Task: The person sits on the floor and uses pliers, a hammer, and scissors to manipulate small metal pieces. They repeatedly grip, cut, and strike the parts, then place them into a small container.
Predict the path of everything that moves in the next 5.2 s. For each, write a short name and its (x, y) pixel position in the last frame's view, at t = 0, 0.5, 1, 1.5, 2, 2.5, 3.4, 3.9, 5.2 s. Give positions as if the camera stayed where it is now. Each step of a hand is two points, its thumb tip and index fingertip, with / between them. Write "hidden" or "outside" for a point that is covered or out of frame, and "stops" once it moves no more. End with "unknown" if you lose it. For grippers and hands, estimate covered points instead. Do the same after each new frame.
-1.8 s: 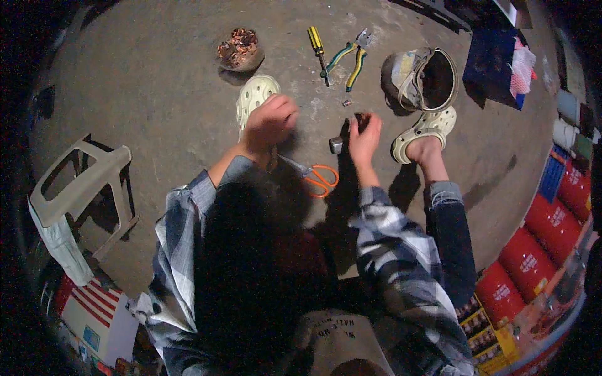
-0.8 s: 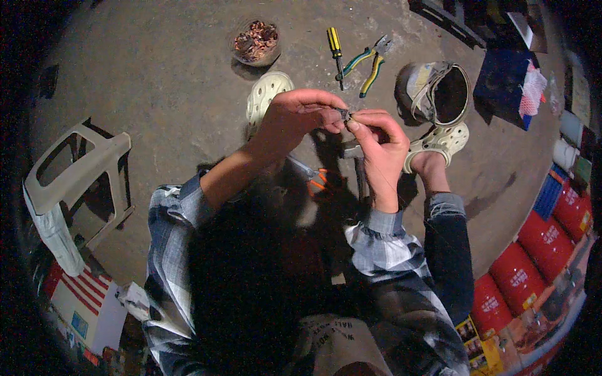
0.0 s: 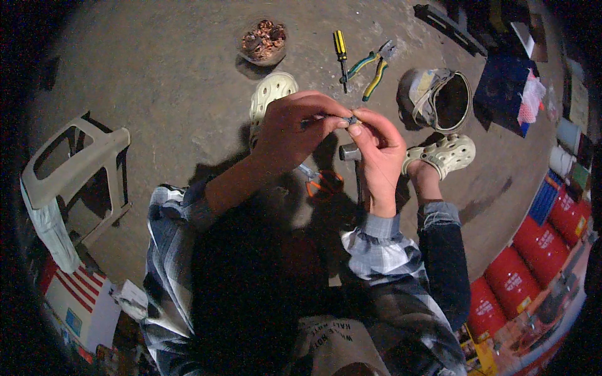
small metal part: (353, 120) (357, 122) (356, 118) (357, 119) (364, 120) (362, 121) (358, 122) (298, 79) (265, 112)
left hand: (339, 122)/(341, 116) (344, 126)/(348, 119) (343, 126)/(347, 112) (340, 122)/(343, 112) (329, 102)/(328, 94) (351, 132)/(355, 113) (348, 130)/(355, 110) (294, 83)/(299, 77) (251, 123)/(253, 109)
right hand: (351, 131)/(357, 114) (354, 132)/(360, 115) (358, 128)/(366, 112) (355, 131)/(364, 114) (364, 127)/(372, 113) (362, 133)/(371, 116) (369, 125)/(358, 114) (396, 125)/(387, 122) (357, 70)/(374, 72)

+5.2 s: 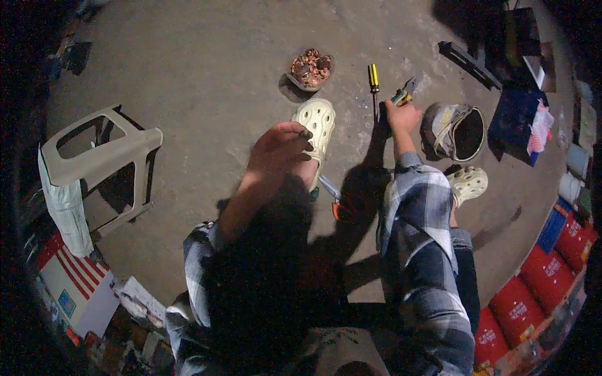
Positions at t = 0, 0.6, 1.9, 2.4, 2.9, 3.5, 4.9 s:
small metal part: (306, 134) (327, 288) (453, 335) (449, 328) (456, 332) (449, 325) (455, 320)
green and yellow pliers: (403, 97) (419, 329) outside outside outside outside outside
left hand: (297, 143)/(299, 130) (306, 303)/(318, 273) (445, 340)/(454, 331) (446, 335)/(451, 321) (450, 339)/(468, 321) (450, 333)/(450, 316) (467, 325)/(463, 309)
right hand: (384, 101)/(399, 104) (394, 268)/(395, 243) (405, 359)/(406, 346) (409, 359)/(404, 346) (412, 362)/(408, 345) (414, 366)/(413, 348) (413, 356)/(411, 342)

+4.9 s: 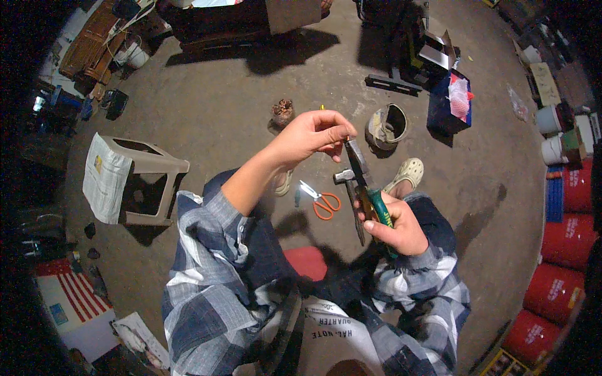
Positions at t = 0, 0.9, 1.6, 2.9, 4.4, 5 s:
small metal part: (347, 138) (356, 128) (354, 125) (357, 138) (362, 135) (360, 134)
green and yellow pliers: (365, 189) (370, 184) (379, 175) (372, 185) (378, 186) (380, 183)
left hand: (350, 129)/(353, 136) (351, 127)/(359, 130) (346, 121)/(357, 124) (362, 144)/(354, 141) (369, 146)/(359, 132) (363, 140)/(359, 125)
right hand: (368, 226)/(364, 219) (367, 224)/(362, 214) (367, 210)/(374, 212) (362, 220)/(358, 204) (364, 224)/(372, 231) (374, 224)/(374, 227)

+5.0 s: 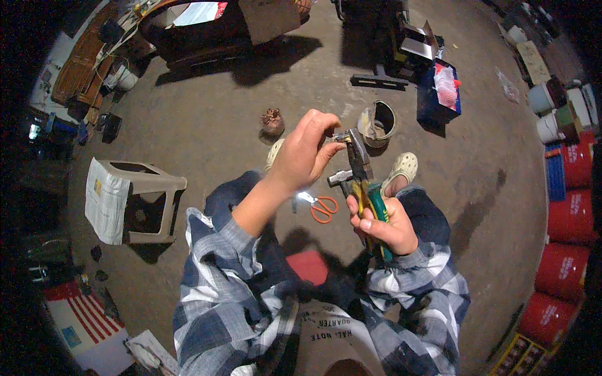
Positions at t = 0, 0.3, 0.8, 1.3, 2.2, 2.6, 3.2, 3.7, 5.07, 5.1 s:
small metal part: (340, 138) (342, 138) (336, 133) (338, 139) (332, 124) (340, 132) (341, 132) (337, 139) stops
left hand: (343, 144)/(338, 130) (341, 140)/(333, 133) (343, 141)/(332, 133) (342, 146)/(335, 133) (328, 126)/(338, 129) (341, 141)/(343, 127) (336, 140)/(347, 126) (332, 141)/(344, 136) (337, 148)/(337, 134) (337, 148)/(337, 134)
right hand: (363, 225)/(364, 227) (357, 222)/(371, 228) (355, 225)/(351, 210) (356, 226)/(369, 226) (356, 223)/(351, 206) (351, 217)/(349, 203) (360, 226)/(354, 216) (358, 226)/(368, 226) (357, 226)/(362, 222) (357, 226)/(362, 221)

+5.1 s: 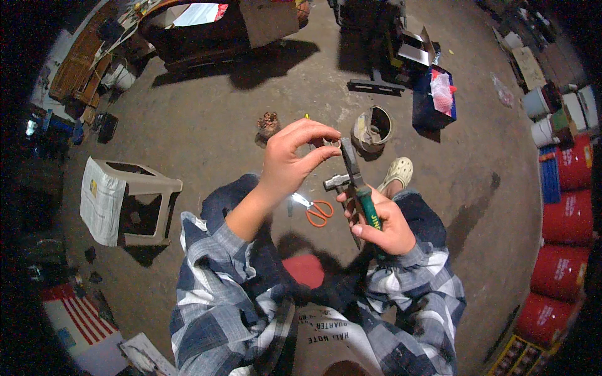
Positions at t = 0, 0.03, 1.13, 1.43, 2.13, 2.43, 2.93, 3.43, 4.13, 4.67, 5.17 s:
small metal part: (332, 143) (331, 143) (288, 103) (258, 104) (302, 160) (309, 171) (323, 157) hidden hidden hidden hidden
green and yellow pliers: (361, 190) (361, 190) (359, 181) (348, 220) (306, 228) stops
steel-headed hammer: (343, 198) (343, 198) (343, 198) (343, 198) (343, 198) (343, 198) (342, 196) (335, 169) (331, 149) (332, 157) (327, 159)
left hand: (335, 152)/(335, 138) (335, 152)/(335, 138) (289, 110)/(290, 102) (257, 108)/(255, 105) (295, 166)/(295, 163) (312, 172)/(311, 169) (323, 161)/(322, 154) (281, 187)/(279, 186) (282, 193)/(281, 192) (277, 187)/(277, 187) (272, 179)/(272, 179)
right hand: (355, 229)/(359, 225) (355, 229)/(359, 225) (358, 202)/(358, 199) (353, 236)/(361, 228) (312, 241)/(316, 234) (318, 224)/(322, 219) (340, 210)/(345, 212) (342, 178)/(336, 192) (339, 160)/(336, 174) (340, 168)/(336, 182) (334, 168)/(332, 182)

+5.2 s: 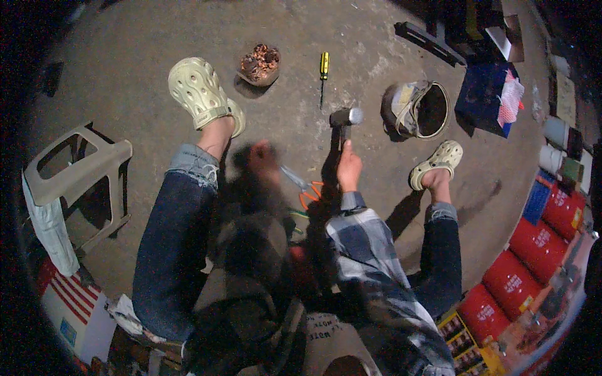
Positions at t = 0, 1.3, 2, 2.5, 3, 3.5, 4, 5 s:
small metal part: hidden hidden (340, 126) (330, 133) (317, 230) (226, 259) (333, 314) (389, 285)
steel-headed hammer: (346, 137) (353, 151) (369, 184) stops
orange-handled scissors: (305, 188) (305, 188) (305, 188) (307, 191) (309, 195) (307, 187) (330, 174) (403, 274)
left hand: (254, 133)/(254, 131) (266, 140)/(268, 137) (340, 128)/(336, 121) (333, 137)/(329, 131) (297, 242)/(290, 222) (219, 272)/(196, 249) (304, 328)/(301, 302) (375, 295)/(390, 279)
right hand: (348, 143)/(340, 158) (351, 156)/(346, 167) (353, 187)/(362, 191) (311, 195)/(316, 187) (310, 215)/(313, 198) (312, 202)/(317, 189) (321, 194)/(329, 187) (379, 308)/(434, 284)

